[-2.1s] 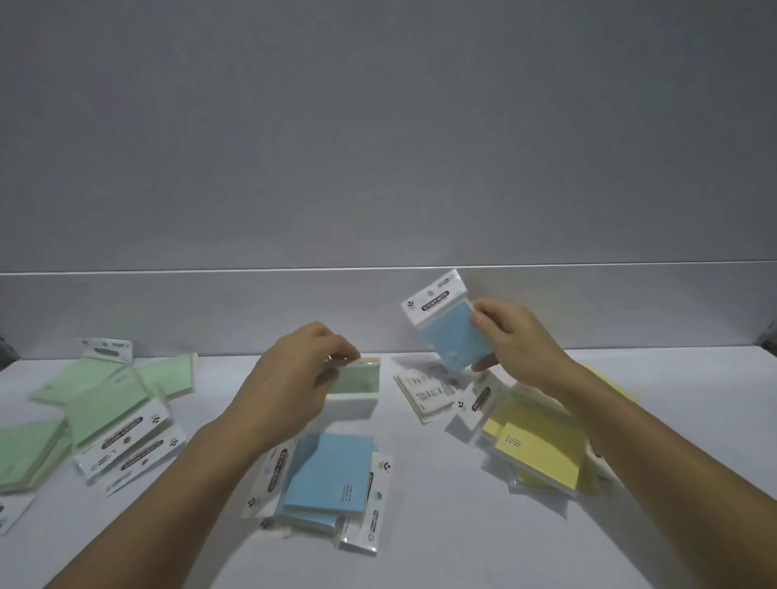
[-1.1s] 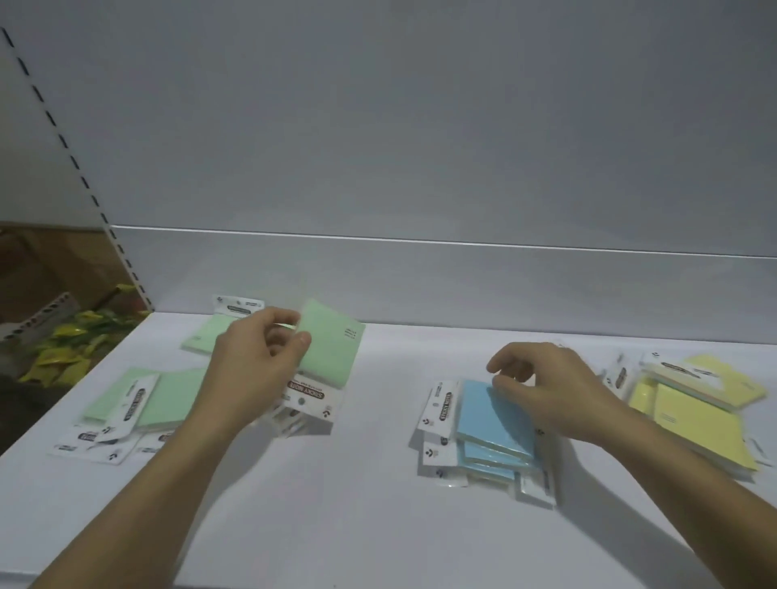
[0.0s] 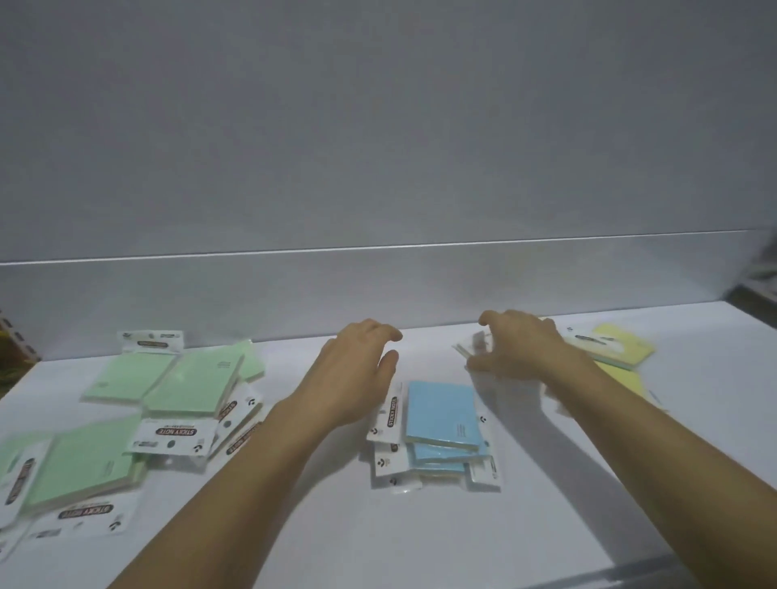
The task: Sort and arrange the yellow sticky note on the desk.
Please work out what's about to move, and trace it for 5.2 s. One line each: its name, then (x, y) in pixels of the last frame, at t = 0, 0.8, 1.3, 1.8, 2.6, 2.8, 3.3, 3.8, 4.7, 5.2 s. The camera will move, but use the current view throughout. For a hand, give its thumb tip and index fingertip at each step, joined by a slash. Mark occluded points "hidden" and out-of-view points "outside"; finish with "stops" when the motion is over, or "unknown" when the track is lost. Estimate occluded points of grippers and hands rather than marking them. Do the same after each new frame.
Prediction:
yellow sticky note pack: (481, 349) (471, 331) (555, 343) (588, 360) (672, 347) stops
yellow sticky note pack: (624, 342) (624, 342) (624, 342) (624, 342) (624, 342) (620, 341) (644, 339) (681, 316) (664, 319) (680, 330)
left hand: (391, 347)/(397, 331) (379, 349)/(396, 343) (429, 362)/(441, 358) (471, 360)/(472, 351) (643, 323)/(614, 310) (651, 322)/(622, 309) (610, 334)/(600, 321) (642, 326)/(630, 307) (683, 348)/(660, 334) (684, 307)/(683, 298)
right hand: (470, 358)/(484, 330) (480, 313)/(470, 327) (562, 319)/(547, 316) (608, 332)/(596, 338) (645, 332)/(631, 320) (642, 335)/(625, 322) (658, 360)/(637, 307) (706, 312)/(698, 304) (680, 319)/(677, 303) (692, 334)/(674, 317)

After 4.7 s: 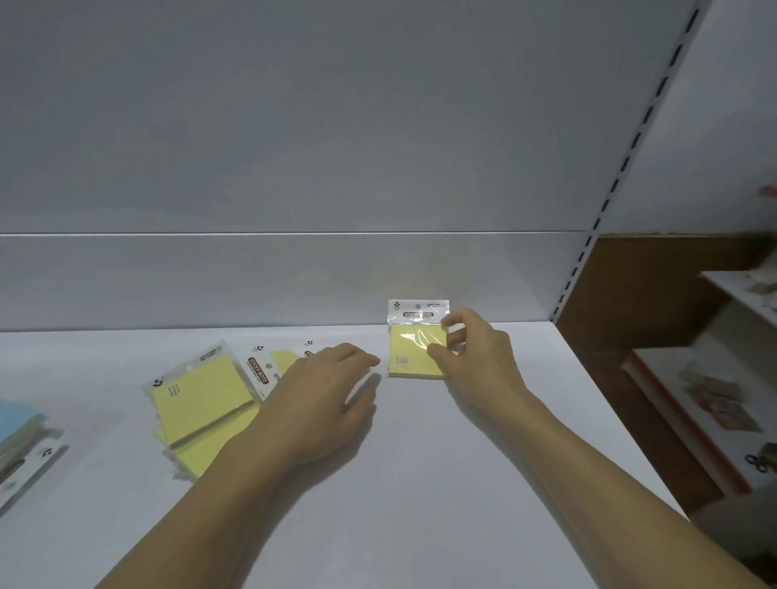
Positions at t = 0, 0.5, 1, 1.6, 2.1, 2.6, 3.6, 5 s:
yellow sticky note pack: (200, 392) (200, 392) (200, 392) (229, 373) (379, 411) (435, 431) (443, 413) (436, 382)
yellow sticky note pack: (418, 341) (424, 357) (419, 335) stops
left hand: (374, 383)/(377, 362) (312, 334)/(329, 320) (186, 365)/(193, 327) (217, 362)/(221, 328) (365, 377)/(355, 355) (407, 401)/(394, 381) (402, 415)/(397, 381) (427, 408)/(396, 328)
right hand: (433, 343)/(441, 322) (429, 364)/(433, 340) (295, 409)/(302, 393) (296, 352)/(287, 359) (420, 365)/(418, 357) (452, 408)/(457, 375) (463, 374)/(467, 371) (455, 348)/(447, 347)

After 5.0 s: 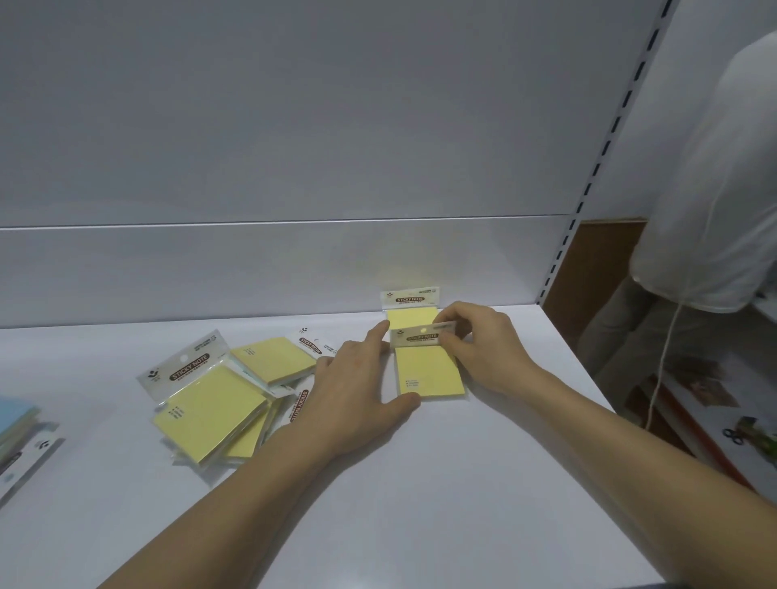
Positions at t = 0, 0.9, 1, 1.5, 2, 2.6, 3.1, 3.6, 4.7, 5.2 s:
yellow sticky note pack: (204, 402) (204, 402) (204, 402) (199, 413) (181, 418) (285, 357) (398, 373) (434, 408) (433, 418) (439, 417)
yellow sticky note pack: (280, 358) (280, 358) (280, 358) (280, 358) (280, 358) (280, 358) (297, 348) (340, 348) (351, 347) (378, 374)
left hand: (419, 390)/(387, 314) (398, 385)/(369, 316) (363, 375)/(352, 320) (193, 392)/(203, 366) (181, 414)/(188, 374) (215, 338)/(222, 327) (293, 346)/(281, 312) (320, 321)/(332, 309) (336, 343)/(337, 347) (362, 374)/(364, 343)
right hand: (444, 332)/(437, 331) (455, 321)/(448, 306) (453, 320)/(443, 308) (275, 383)/(282, 378) (245, 394)/(260, 372) (326, 333)/(327, 327) (424, 338)/(413, 333) (454, 372)/(447, 370) (444, 394)/(444, 397) (445, 385)/(452, 375)

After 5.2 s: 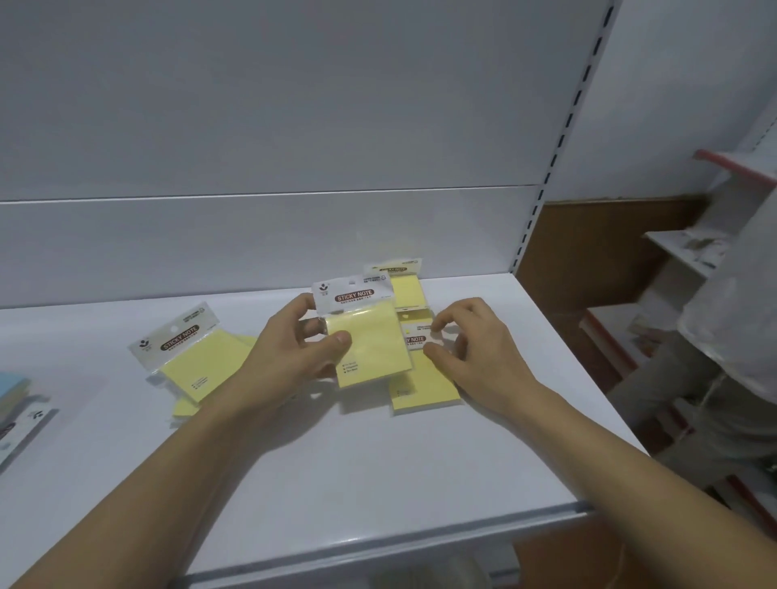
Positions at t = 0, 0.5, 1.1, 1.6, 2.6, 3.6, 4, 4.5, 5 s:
yellow sticky note pack: (422, 374) (416, 364) (408, 353) stops
yellow sticky note pack: (364, 333) (424, 394) (430, 441) (433, 442) (441, 437) (421, 416) stops
yellow sticky note pack: (194, 356) (194, 356) (194, 356) (194, 356) (194, 356) (196, 360) (196, 361) (196, 343) (317, 289)
yellow sticky note pack: (192, 406) (192, 406) (192, 406) (192, 406) (192, 406) (192, 406) (192, 406) (192, 406) (220, 378)
left hand: (350, 333)/(350, 306) (396, 374)/(405, 366) (387, 388)/(383, 399) (390, 391)/(387, 399) (400, 395)/(390, 392) (228, 346)/(242, 338) (180, 334)/(186, 308) (197, 316)/(191, 293) (240, 384)/(259, 330)
right hand: (426, 344)/(433, 334) (444, 364)/(449, 340) (451, 412)/(457, 386) (454, 415)/(463, 381) (453, 413)/(465, 377) (388, 341)/(378, 320) (211, 361)/(251, 323) (233, 328)/(237, 316) (338, 280)/(344, 267)

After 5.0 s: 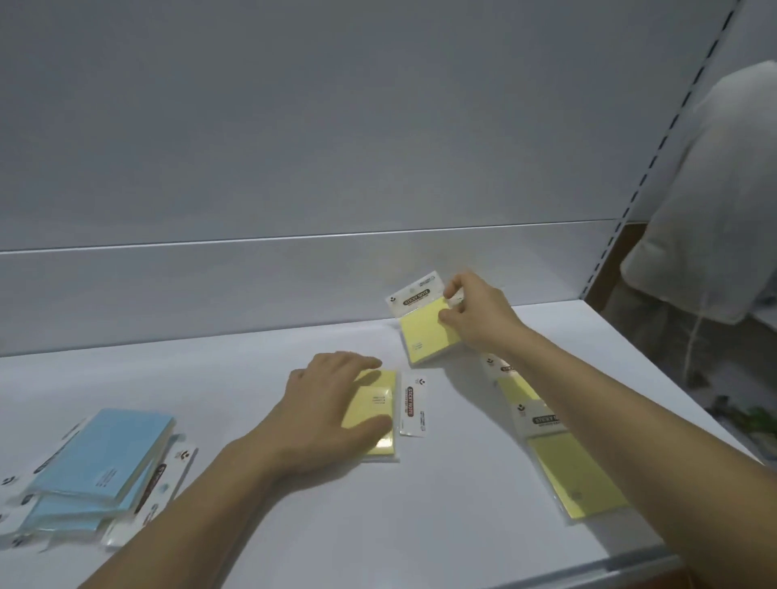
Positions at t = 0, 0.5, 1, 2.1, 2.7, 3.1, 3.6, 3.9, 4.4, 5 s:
yellow sticky note pack: (368, 413) (352, 409) (295, 348) (345, 416) (333, 408) (333, 408) (334, 409) (339, 406) (403, 369) (463, 406)
yellow sticky note pack: (402, 402) (402, 402) (361, 403) (410, 406) (438, 367) (428, 349) (430, 351) (433, 351) (443, 345) (443, 345)
left hand: (387, 418)/(386, 363) (364, 445)/(364, 370) (304, 339)/(287, 313) (366, 348)/(375, 343) (419, 318)/(425, 331) (370, 349)/(380, 335) (296, 435)/(348, 378) (315, 431)/(350, 375) (403, 412)/(388, 371) (437, 415)/(441, 417)
right hand: (442, 311)/(446, 299) (441, 318)/(444, 313) (362, 430)/(365, 385) (397, 437)/(414, 404) (430, 391)/(443, 362) (424, 370)/(439, 342) (425, 372)/(440, 353) (426, 371)/(442, 350) (434, 354)/(438, 351) (462, 366)/(464, 362)

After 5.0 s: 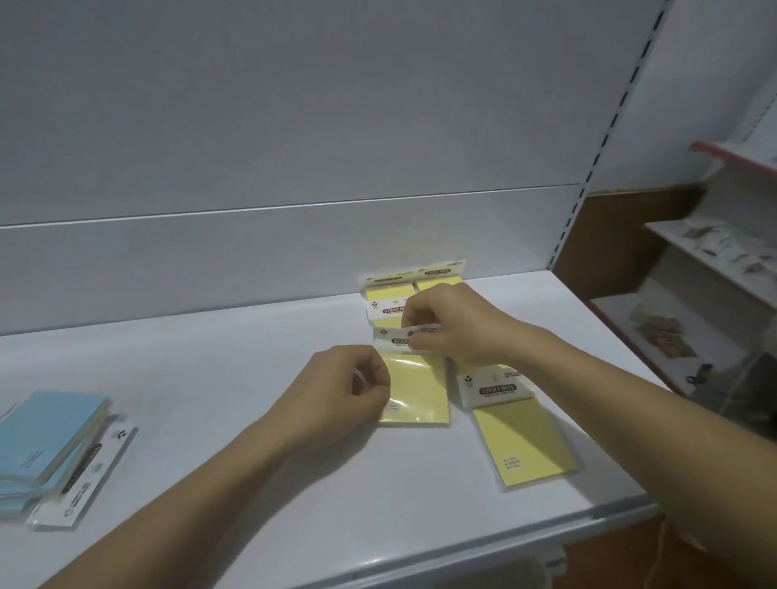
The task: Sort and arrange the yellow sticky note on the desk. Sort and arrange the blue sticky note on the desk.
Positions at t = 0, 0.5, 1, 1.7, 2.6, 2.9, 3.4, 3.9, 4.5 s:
blue sticky note pack: (43, 435) (43, 435) (43, 435) (43, 435) (43, 435) (38, 434) (151, 336) (163, 327) (160, 297)
left hand: (381, 389)/(385, 390) (400, 406)/(399, 387) (412, 427)/(405, 392) (353, 355)/(345, 340) outside outside (16, 366)/(41, 373) (24, 383)/(53, 383) (22, 396)/(55, 402)
right hand: (410, 339)/(410, 334) (408, 340)/(405, 329) (505, 311)/(497, 315) (489, 331)/(479, 312) (96, 419)/(119, 371) (45, 414)/(77, 393) (184, 346)/(185, 344) (191, 333)/(196, 332) (189, 310)/(195, 306)

